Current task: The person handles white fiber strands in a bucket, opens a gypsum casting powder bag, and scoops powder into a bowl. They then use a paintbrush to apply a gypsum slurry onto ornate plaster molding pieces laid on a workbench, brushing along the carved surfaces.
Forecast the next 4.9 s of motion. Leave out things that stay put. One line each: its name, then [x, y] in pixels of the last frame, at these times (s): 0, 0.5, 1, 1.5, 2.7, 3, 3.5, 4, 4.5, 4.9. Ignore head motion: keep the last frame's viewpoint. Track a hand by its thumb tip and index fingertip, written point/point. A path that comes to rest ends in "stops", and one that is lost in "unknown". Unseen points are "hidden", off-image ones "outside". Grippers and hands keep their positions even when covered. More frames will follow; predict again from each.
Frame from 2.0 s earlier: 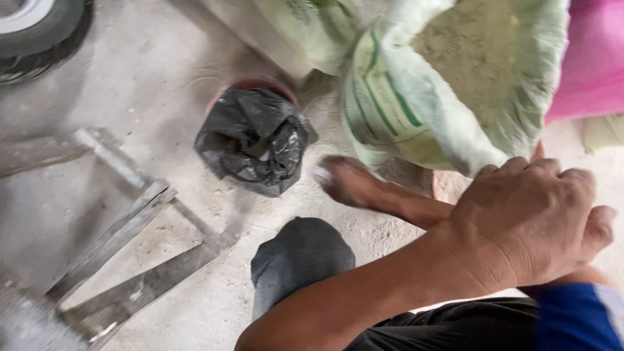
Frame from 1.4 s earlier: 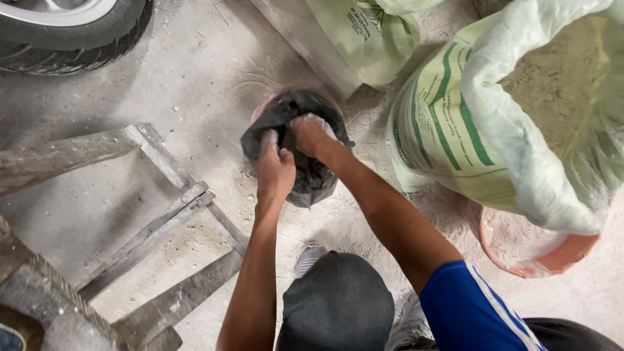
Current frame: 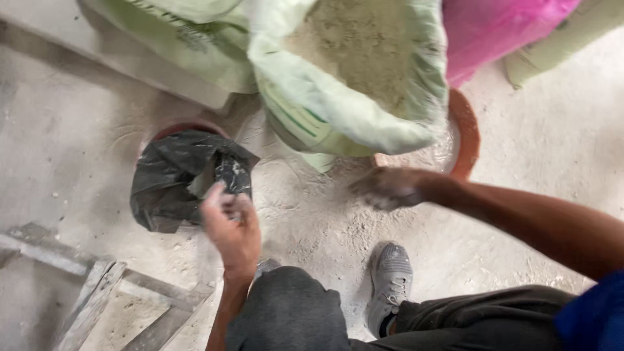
black plastic bag: [190, 181] [198, 194] stops
orange plastic bucket: [434, 141] [434, 141] [435, 144] [450, 139] hidden hidden hidden hidden hidden hidden
left hand: [248, 198]/[227, 185] [361, 193]/[348, 167] [387, 147]/[369, 142] [378, 133]/[355, 132] unknown
right hand: [365, 194]/[346, 189] [436, 114]/[437, 117] [462, 121]/[468, 129] [486, 145]/[488, 148] unknown

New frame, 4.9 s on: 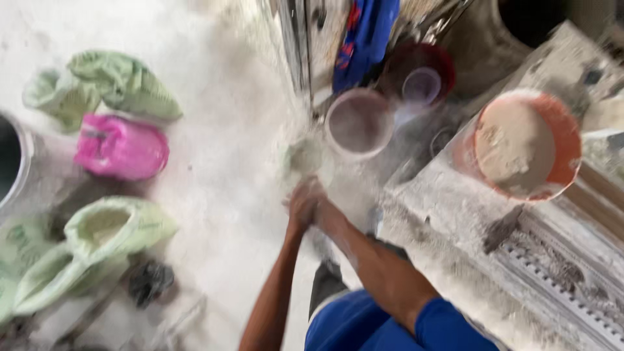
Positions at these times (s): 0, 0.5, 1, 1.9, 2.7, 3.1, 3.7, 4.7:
left hand: [284, 171]/[291, 149] [360, 209]/[370, 197] [395, 258]/[405, 241] [430, 248]/[424, 225] [509, 265]/[495, 247] [523, 260]/[512, 243] [524, 260]/[510, 244] [507, 281]/[491, 262]
right hand: [284, 187]/[294, 169] [344, 223]/[347, 202] [386, 254]/[391, 234] outside outside outside outside outside

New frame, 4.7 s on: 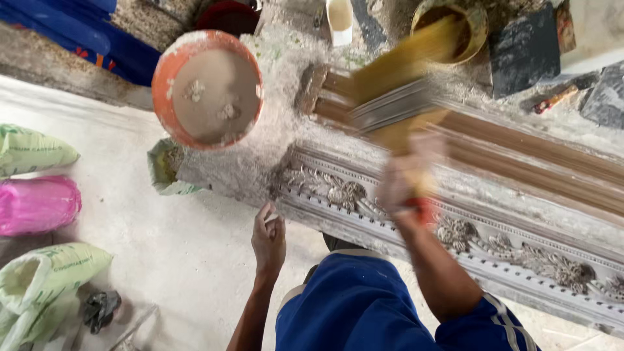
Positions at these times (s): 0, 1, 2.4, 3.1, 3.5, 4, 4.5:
wide paintbrush with red-tipped handle: [402, 117] outside outside outside outside outside outside
left hand: [280, 219]/[269, 205] [441, 272]/[423, 248] outside outside outside outside outside
right hand: [396, 141]/[405, 127] outside outside outside outside outside outside

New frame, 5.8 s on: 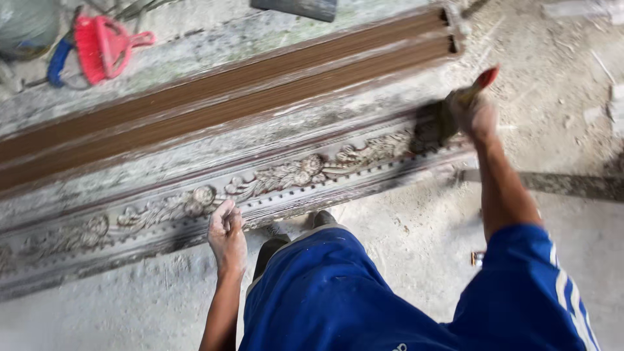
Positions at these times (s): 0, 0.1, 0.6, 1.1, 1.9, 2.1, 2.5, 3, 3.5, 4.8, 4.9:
wide paintbrush with red-tipped handle: [462, 101] [494, 91] [283, 196] [516, 143] [250, 154] [192, 163] [47, 209] [150, 228] [340, 180] [167, 170] [127, 180]
left hand: [238, 212]/[231, 203] [241, 211]/[235, 199] [244, 198]/[240, 186] [252, 208]/[247, 195] [188, 236]/[182, 230] [152, 241]/[147, 234] [51, 287]/[52, 280] [79, 276]/[79, 269] [186, 229]/[183, 221] [65, 282]/[68, 272] [37, 297]/[41, 287]
right hand: [450, 91]/[454, 99] [494, 73]/[495, 87] [281, 203]/[278, 188] [517, 131]/[513, 135] [237, 157]/[242, 153] [177, 173]/[183, 166] [27, 216]/[36, 208] [152, 230]/[143, 223] [334, 178]/[336, 172] [158, 177]/[164, 168] [116, 185]/[124, 177]

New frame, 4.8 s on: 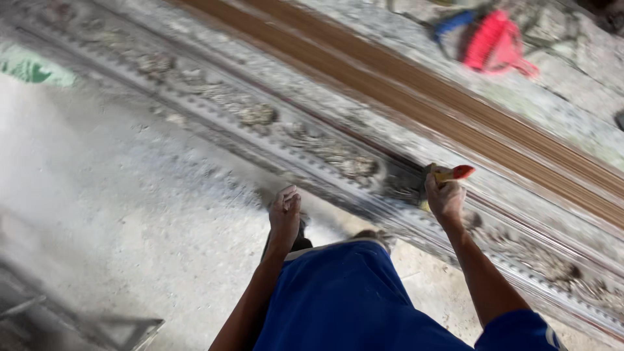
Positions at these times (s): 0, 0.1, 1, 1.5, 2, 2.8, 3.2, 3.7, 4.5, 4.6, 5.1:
wide paintbrush with red-tipped handle: [441, 176] [407, 155] outside outside [180, 91] [13, 45] [167, 129] [371, 219] [216, 128] [268, 158] [313, 145]
left hand: [299, 191]/[297, 181] [264, 182]/[263, 172] [18, 77]/[30, 78] outside outside outside [24, 48]/[30, 45] [126, 94]/[132, 88] [82, 82]/[87, 77] [90, 89]/[96, 84] [113, 91]/[120, 85]
right hand: [429, 174]/[433, 170] [395, 151]/[399, 148] outside outside [179, 74]/[184, 86] [8, 59]/outside [162, 143]/[157, 120] [362, 214]/[364, 213] [210, 132]/[205, 128] [259, 159]/[256, 167] [309, 133]/[318, 144]

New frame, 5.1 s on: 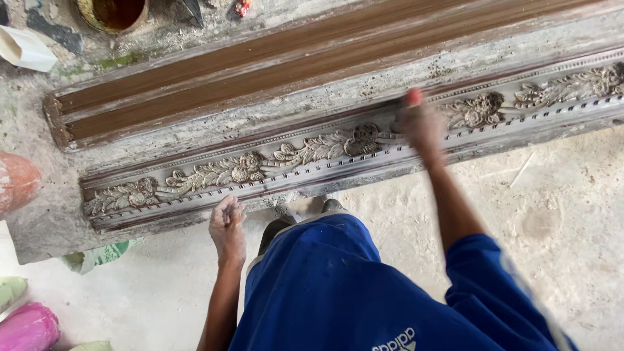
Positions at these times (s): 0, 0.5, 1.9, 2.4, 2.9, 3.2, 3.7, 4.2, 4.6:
wide paintbrush with red-tipped handle: [411, 112] [448, 101] [361, 130] [335, 148] [305, 138] [222, 159] [231, 159] stops
left hand: [237, 203]/[234, 195] [239, 203]/[232, 193] [232, 212]/[227, 204] [237, 207]/[234, 200] [252, 196]/[248, 189] [227, 198]/[221, 189] [199, 212]/[193, 203] [207, 173]/[206, 167] [290, 170]/[284, 166]
right hand: [401, 104]/[413, 107] [443, 90]/[448, 89] [358, 127]/[358, 138] [329, 153]/[327, 144] [297, 131]/[298, 132] [206, 158]/[215, 157] [254, 139]/[271, 149] [400, 29]/[406, 44] outside

